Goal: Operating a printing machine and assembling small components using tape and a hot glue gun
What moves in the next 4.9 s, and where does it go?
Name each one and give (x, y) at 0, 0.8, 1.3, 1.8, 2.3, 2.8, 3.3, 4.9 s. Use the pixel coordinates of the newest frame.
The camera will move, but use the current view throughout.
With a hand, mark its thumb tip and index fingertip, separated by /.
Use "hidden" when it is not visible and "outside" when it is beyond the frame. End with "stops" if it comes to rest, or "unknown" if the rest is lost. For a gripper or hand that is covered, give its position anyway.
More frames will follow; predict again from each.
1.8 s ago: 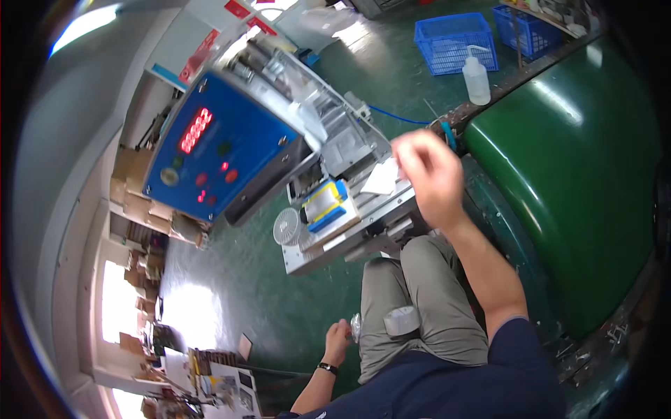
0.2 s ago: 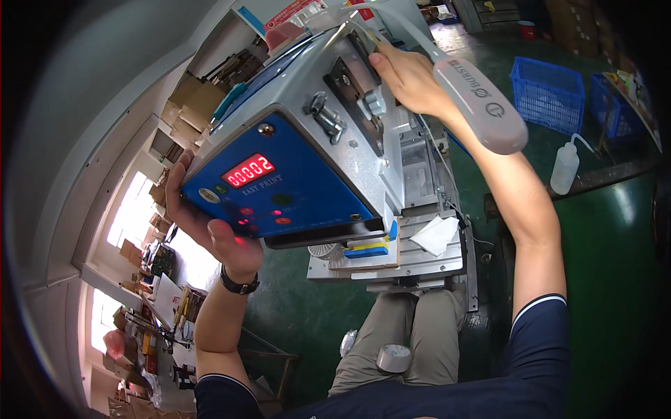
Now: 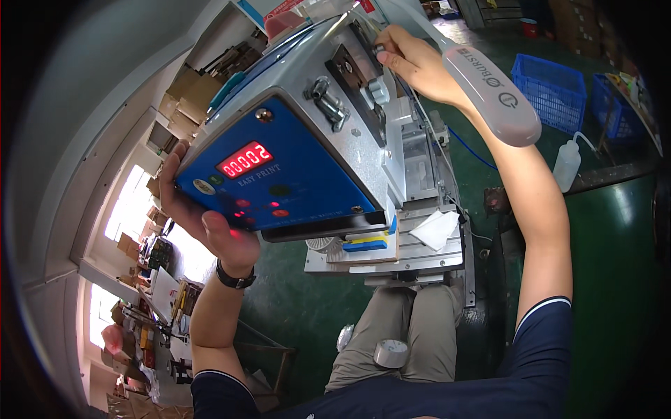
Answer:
small metal adjustment knob: (380, 50) (380, 53) (380, 52) (384, 54) (399, 48) hidden hidden hidden
left hand: (203, 219)/(173, 156) (205, 212)/(175, 153) (204, 209)/(175, 152) (203, 207)/(174, 151) (261, 210)/(178, 148) (304, 190)/(179, 146) (249, 209)/(183, 141) (240, 200)/(166, 139)
right hand: (389, 52)/(383, 55) (391, 62)/(375, 49) (392, 60)/(376, 48) (388, 60)/(375, 44) (389, 62)/(379, 49) (404, 45)/(396, 45) (443, 66)/(433, 76) unknown

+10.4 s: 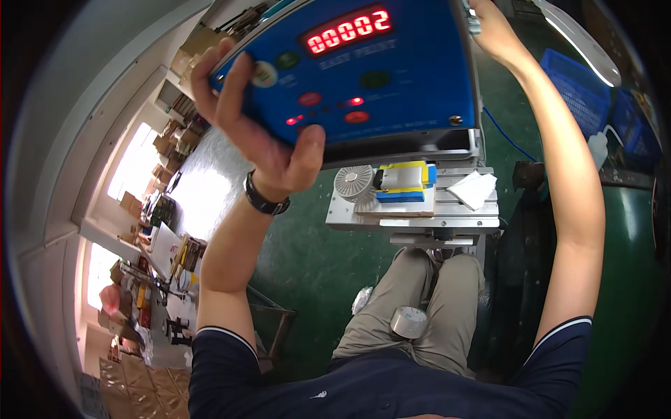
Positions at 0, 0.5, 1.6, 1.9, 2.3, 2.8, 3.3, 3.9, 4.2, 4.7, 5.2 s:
roll of clear tape: (409, 322) (409, 322) (409, 322) (409, 322) (409, 322) (409, 322) (409, 322) (409, 322) (409, 322) (407, 324) (499, 238)
crumpled wad of clear tape: (362, 301) (362, 301) (362, 301) (362, 301) (362, 301) (362, 301) (362, 301) (362, 301) (362, 301) (371, 304) (314, 232)
left hand: (317, 131)/(242, 57) (269, 151)/(207, 85) (339, 118)/(233, 50) (365, 112)/(243, 36) (356, 110)/(241, 41) (354, 109)/(237, 42) (351, 107)/(228, 33) (343, 126)/(227, 67) (331, 251)/(327, 235) (360, 301)/(365, 299) (321, 238)/(313, 215)
right hand: (437, 10)/(441, 14) (391, 17)/(395, 36) (542, 236)/(529, 253) (527, 239)/(516, 256) (536, 249)/(526, 264) (520, 247)/(512, 264) (521, 242)/(511, 258) (459, 269)/(460, 274) (419, 329)/(422, 301) (418, 340)/(415, 315) (500, 255)/(502, 228)

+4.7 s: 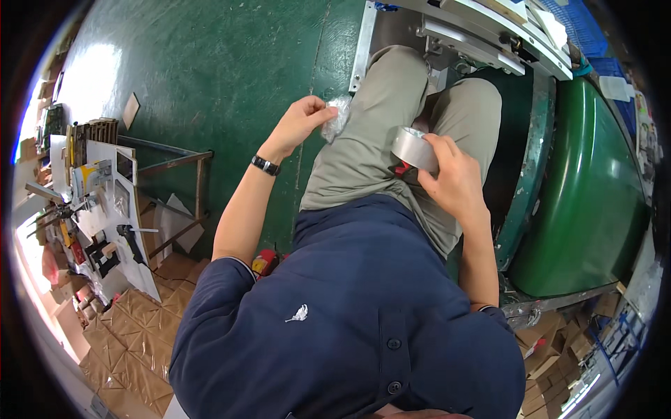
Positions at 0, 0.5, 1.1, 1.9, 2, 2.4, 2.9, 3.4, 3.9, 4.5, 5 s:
roll of clear tape: (416, 150) (594, 105) (591, 32) (573, 25) (572, 25) (572, 25) (571, 25) (570, 26) (591, 90) (416, 149) (416, 149)
crumpled wad of clear tape: (335, 118) outside outside outside outside hidden outside outside outside (345, 112) (345, 112)
left hand: (328, 114)/(331, 110) outside outside outside outside outside outside outside outside outside unknown
right hand: (427, 172)/(429, 138) (580, 116)/(597, 98) (595, 50)/(592, 30) (582, 38)/(577, 20) (580, 38)/(576, 20) (578, 41)/(574, 22) (576, 38)/(573, 22) (577, 40)/(574, 22) (587, 96)/(591, 77) (569, 99)/(576, 74) unknown

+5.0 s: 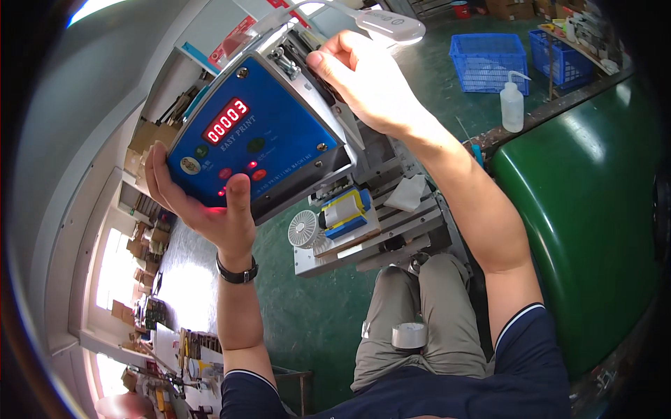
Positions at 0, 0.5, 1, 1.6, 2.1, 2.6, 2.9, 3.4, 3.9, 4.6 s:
large metal adjustment knob: hidden (316, 65) (317, 67) (318, 67) (320, 67) (321, 68) (323, 69) (341, 57) hidden hidden
left hand: (243, 175)/(161, 146) (235, 192)/(157, 151) (233, 201)/(157, 152) (231, 196)/(155, 152) (221, 196)/(156, 152) (214, 193)/(158, 151) (211, 193)/(156, 151) (230, 183)/(165, 142) (249, 158)/(169, 138) (330, 306)/(335, 303)
right hand: (311, 61)/(323, 66) (316, 74)/(309, 61) (316, 75)/(308, 61) (312, 69)/(307, 71) (319, 77)/(300, 52) (318, 90)/(297, 63) (320, 85)/(299, 62) (339, 57)/(346, 69) (331, 53)/(339, 74) (409, 345)/(408, 318)

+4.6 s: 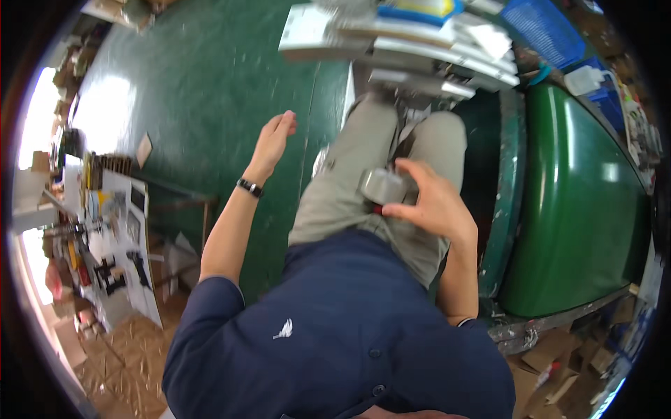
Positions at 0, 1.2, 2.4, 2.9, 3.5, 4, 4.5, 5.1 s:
roll of clear tape: (384, 186) (439, 176) (541, 50) (539, 42) (538, 43) (535, 47) stops
crumpled wad of clear tape: (320, 162) (397, 128) outside outside outside outside outside outside
left hand: (290, 112)/(293, 111) (387, 132)/(394, 114) (367, 2)/outside outside (391, 6)/outside (389, 3)/outside (390, 1)/outside (385, 5)/outside
right hand: (397, 201)/(403, 166) (447, 205)/(462, 155) (543, 64)/(547, 45) (540, 54)/(542, 38) (539, 55)/(540, 41) stops

